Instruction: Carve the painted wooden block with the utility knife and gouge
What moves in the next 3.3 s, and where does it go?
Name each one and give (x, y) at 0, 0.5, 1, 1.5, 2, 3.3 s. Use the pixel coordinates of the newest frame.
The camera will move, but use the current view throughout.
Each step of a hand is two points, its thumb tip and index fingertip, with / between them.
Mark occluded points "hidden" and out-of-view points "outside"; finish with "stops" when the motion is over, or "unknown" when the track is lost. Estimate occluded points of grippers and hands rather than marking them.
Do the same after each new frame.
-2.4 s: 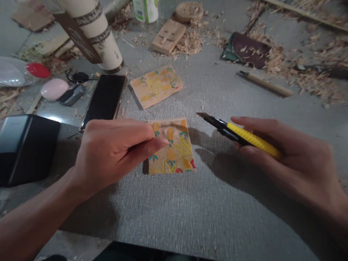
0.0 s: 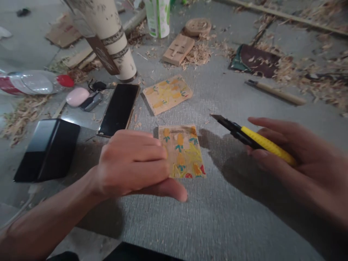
yellow and black utility knife: (256, 140) (255, 140) (273, 132) (297, 121) (302, 121) (300, 123)
left hand: (195, 185)/(151, 183) (185, 204)/(155, 199) (184, 157)/(183, 156) (174, 140)/(171, 134) (174, 138)/(167, 129) (159, 86)/(168, 79)

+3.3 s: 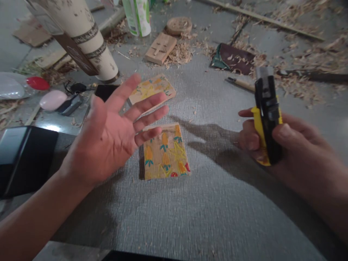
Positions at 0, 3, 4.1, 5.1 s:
painted wooden block with corn pattern: (165, 152) (171, 155) stops
yellow and black utility knife: (268, 116) (237, 141) hidden (206, 172)
left hand: (122, 86)/(143, 78) (158, 182)/(168, 141) (163, 178)/(172, 139) (172, 177)/(167, 144)
right hand: (271, 122)/(240, 116) (232, 150)/(221, 125) unknown

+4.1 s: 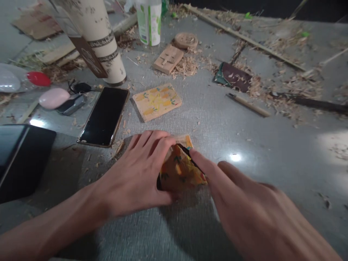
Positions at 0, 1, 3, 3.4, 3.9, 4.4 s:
yellow and black utility knife: hidden (211, 182) hidden (250, 122) stops
left hand: (166, 186)/(178, 148) (175, 185)/(173, 152) (172, 186)/(180, 143) (172, 189)/(186, 154) (175, 183)/(178, 161) (175, 175)/(177, 155)

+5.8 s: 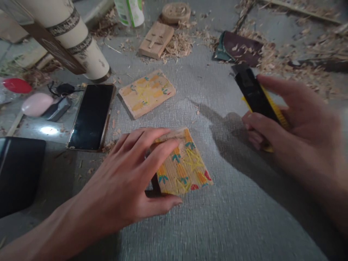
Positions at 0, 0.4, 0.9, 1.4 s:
painted wooden block with corn pattern: (180, 162) (181, 163) (186, 170) (175, 166)
left hand: (171, 187)/(179, 145) (174, 192)/(177, 150) (175, 193)/(185, 146) (173, 185)/(168, 146)

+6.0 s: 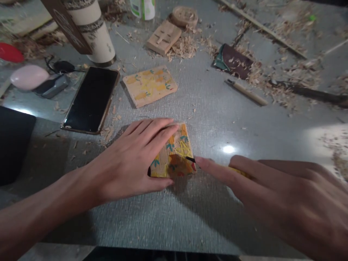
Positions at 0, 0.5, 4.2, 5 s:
painted wooden block with corn pattern: (171, 152) (172, 151) (177, 149) (178, 151)
yellow and black utility knife: (234, 171) (231, 167) (237, 178) (226, 174)
left hand: (170, 176)/(182, 127) (168, 171)/(181, 129) (172, 172)/(185, 130) (169, 173)/(186, 134)
right hand: (257, 186)/(201, 163) (253, 182)/(199, 161) (258, 190)/(213, 173) (241, 180)/(192, 166)

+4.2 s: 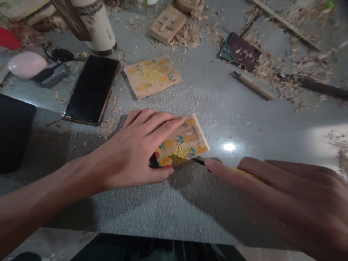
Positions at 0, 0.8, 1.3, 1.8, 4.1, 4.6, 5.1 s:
painted wooden block with corn pattern: (178, 142) (180, 145) (179, 145) (180, 145) (181, 146) (181, 135) (181, 136)
yellow and black utility knife: (239, 172) (227, 167) (224, 169) (217, 179) (219, 172) (254, 156) (223, 175)
left hand: (172, 165)/(187, 123) (169, 166)/(188, 127) (169, 162)/(184, 124) (169, 164)/(189, 126) (173, 167)/(189, 127) (177, 168)/(182, 116) (174, 169)/(178, 121)
right hand: (260, 184)/(214, 166) (242, 173)/(194, 159) (245, 179)/(194, 163) (203, 209)/(183, 177) (245, 183)/(201, 172) (252, 162)/(237, 133) (230, 182)/(204, 152)

